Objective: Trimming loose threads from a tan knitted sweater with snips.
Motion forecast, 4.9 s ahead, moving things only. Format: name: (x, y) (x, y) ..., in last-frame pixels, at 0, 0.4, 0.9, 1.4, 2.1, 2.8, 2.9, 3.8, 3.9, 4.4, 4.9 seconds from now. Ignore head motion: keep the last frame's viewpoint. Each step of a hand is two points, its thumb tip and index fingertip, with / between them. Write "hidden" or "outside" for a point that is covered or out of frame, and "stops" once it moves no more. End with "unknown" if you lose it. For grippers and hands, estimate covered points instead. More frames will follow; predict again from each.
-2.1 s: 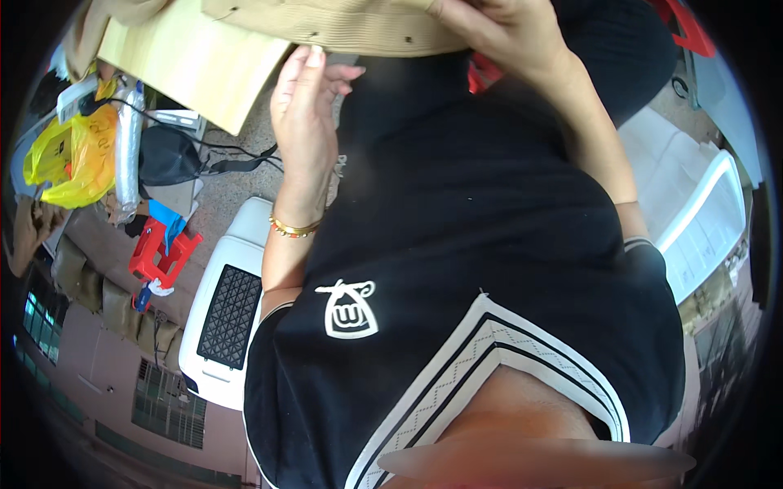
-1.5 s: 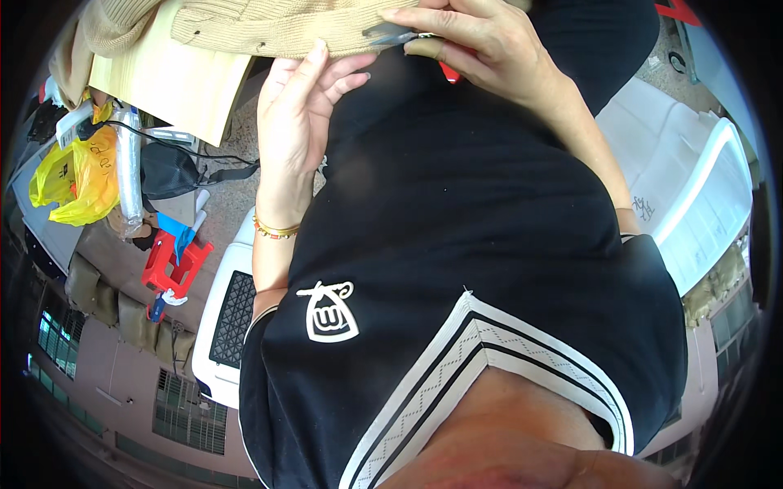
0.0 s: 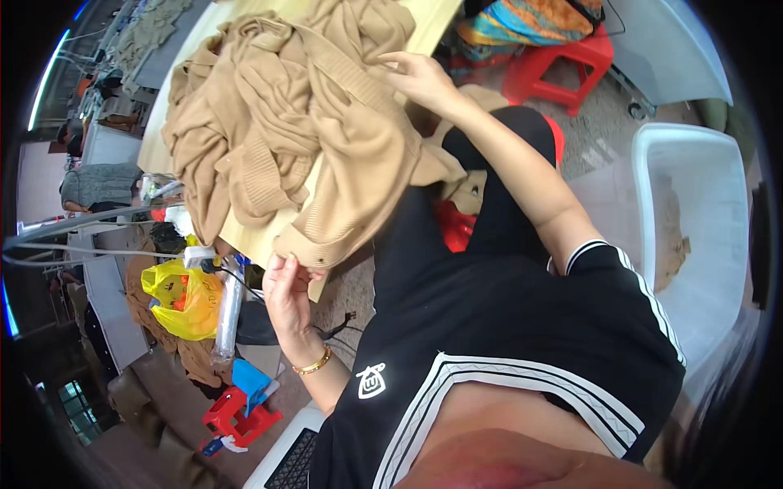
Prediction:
tan knitted sweater: (365, 159) (363, 138) (608, 67) (522, 126) (665, 227) stops
tan knitted sweater: (251, 116) (251, 116) (251, 116) (251, 116) (296, 90) (288, 107) (271, 109) (324, 154) (324, 155) (313, 107) (321, 119)
metal thread snips: hidden hidden hidden hidden (569, 104) (563, 108) (563, 103) (524, 107) (531, 112) (538, 93) (497, 80)
left hand: (286, 255)/(297, 247) (301, 230)/(251, 209) (530, 133)/(531, 8) (490, 115)/(485, 83) outside (227, 74)/(229, 72) (156, 86)/(157, 79) (252, 111)/(232, 108) (226, 113)/(205, 116) (200, 114)/(194, 119) unknown
right hand: (379, 75)/(379, 61) (306, 41)/(312, 40) unknown

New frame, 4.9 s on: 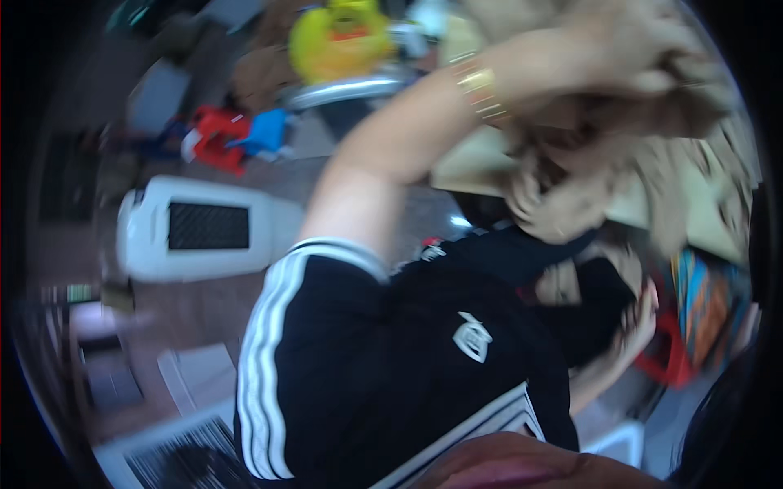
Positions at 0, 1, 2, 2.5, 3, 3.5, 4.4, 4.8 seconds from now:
tan knitted sweater: (575, 121) (574, 163) (562, 233) (551, 237) (535, 228) stops
metal thread snips: (660, 287) (662, 185) (655, 335) (626, 316) (588, 256) (590, 235) (583, 210) (582, 212)
right hand: (648, 292)/(646, 279) (649, 174)/(649, 158) (637, 322)/(640, 303) (608, 308)/(615, 296) (578, 251)/(589, 229) (577, 239)/(598, 220) (585, 225)/(592, 203) (584, 227)/(592, 205)

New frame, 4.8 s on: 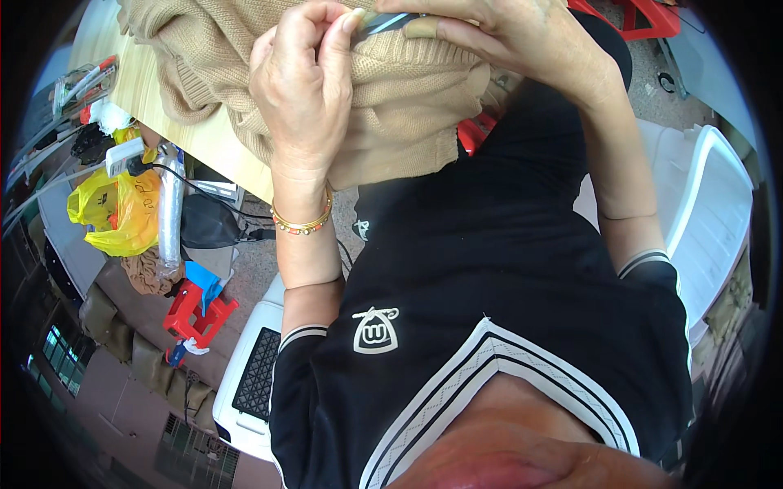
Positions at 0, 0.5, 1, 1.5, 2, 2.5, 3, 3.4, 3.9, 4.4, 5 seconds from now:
tan knitted sweater: (382, 98) (347, 122) (367, 96) (377, 80) (361, 83) (382, 78) (385, 71) (386, 66) (389, 54) (391, 55) (395, 59)
metal thread snips: (389, 22) (434, 19) (586, 22) hidden outside outside (436, 3) (429, 7) outside outside outside
left hand: (339, 19)/(333, 12) (233, 109)/(208, 100) (253, 93)/(248, 74) (167, 141)/(181, 110) (211, 104)/(215, 94) (384, 39)/(360, 17) (382, 21)/(369, 15) (378, 17)/(364, 15) outside outside outside
right hand: (420, 31)/outside (417, 44)/outside (532, 27)/outside unknown

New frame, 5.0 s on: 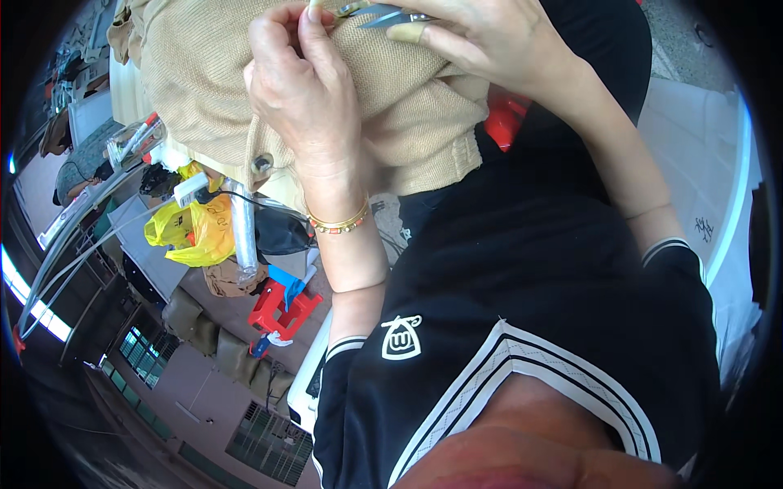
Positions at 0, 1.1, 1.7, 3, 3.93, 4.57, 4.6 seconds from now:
tan knitted sweater: (369, 98) (371, 98) (365, 78) (373, 96) (347, 134) (332, 152) (330, 154)
metal thread snips: (391, 16) (367, 7) outside (361, 11) (341, 55) (291, 94) (291, 95)
left hand: (310, 9)/(307, 14) (318, 9)/(311, 13) (330, 3)/(322, 5) (306, 3)/(299, 6) (310, 80)/(290, 70) (260, 110)/(253, 104) (254, 118)/(248, 111)
right hand: (399, 30)/outside (399, 10)/outside (389, 5)/outside (401, 2)/outside (345, 66)/(302, 39) (306, 88)/(268, 83) (306, 91)/(268, 83)

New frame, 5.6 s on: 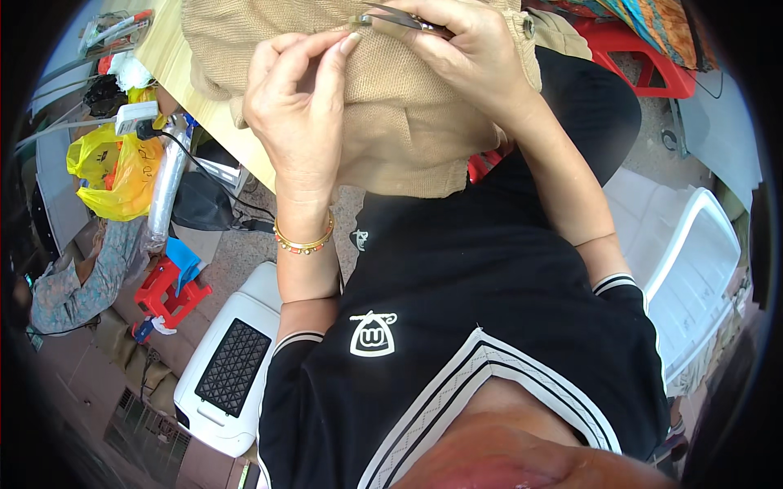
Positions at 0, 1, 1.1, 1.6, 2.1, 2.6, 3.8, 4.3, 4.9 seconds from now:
tan knitted sweater: (379, 104) (375, 99) (378, 99) (365, 109) (352, 109) (424, 87) (444, 28) (405, 106) (409, 100)
metal thread snips: (410, 20) (382, 24) (382, 22) (418, 36) (582, 34) (527, 27) (502, 19) (454, 69) (443, 41)
left hand: (352, 44)/(339, 30) (340, 18)/(330, 18) (343, 21)/(332, 19) (272, 93)/(238, 74) (157, 131)/(173, 94) (371, 69)/(348, 43) (353, 35)/(338, 28) (384, 60)/(364, 43) (383, 52)/(373, 45)
right hand: (396, 22)/(377, 9) (392, 36)/(390, 1) (392, 32)/(395, 3) (401, 48)/(409, 6) (521, 53)/(558, 31) (501, 32)/(510, 18) (499, 39)/outside (458, 78)/(431, 29) (436, 36)/(417, 6)

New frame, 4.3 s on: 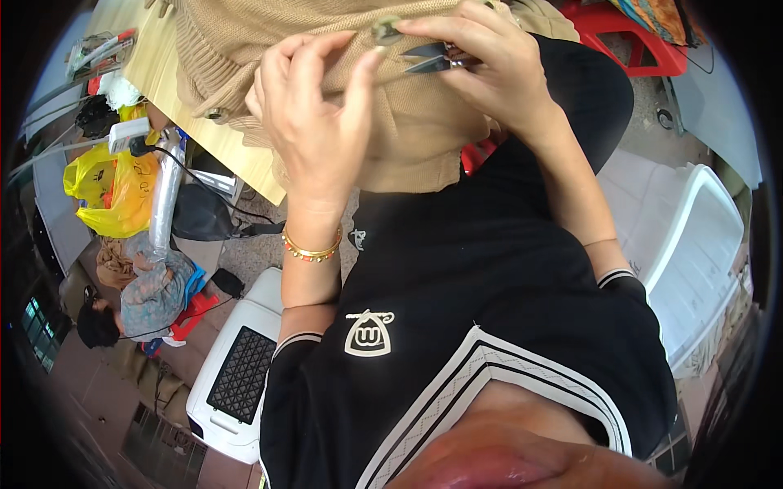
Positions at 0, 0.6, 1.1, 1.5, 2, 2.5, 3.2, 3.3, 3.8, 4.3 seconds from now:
tan knitted sweater: (391, 98) (395, 92) (400, 88) (390, 95) (349, 77) (373, 91) (368, 105) (379, 102) (395, 93) (371, 112)
metal thread snips: (438, 57) (424, 30) (442, 10) (409, 16) (357, 6) (398, 18) (523, 39) (581, 34) (535, 20) (386, 58)
left hand: (367, 54)/(345, 39) (366, 46)/(355, 40) (367, 22)/(357, 19) (345, 16)/(341, 14) (321, 25)/(309, 22) (335, 44)/(327, 40) (234, 117)/(228, 110) (255, 115)/(251, 104) (314, 69)/(324, 39) (315, 69)/(312, 52)
right hand: (444, 66)/(411, 18) (418, 26)/outside (422, 32)/outside (418, 32)/(419, 0) (385, 17)/outside (416, 20)/outside (501, 46)/(500, 30) (540, 41)/(542, 30) (503, 33)/outside (406, 68)/(391, 28)

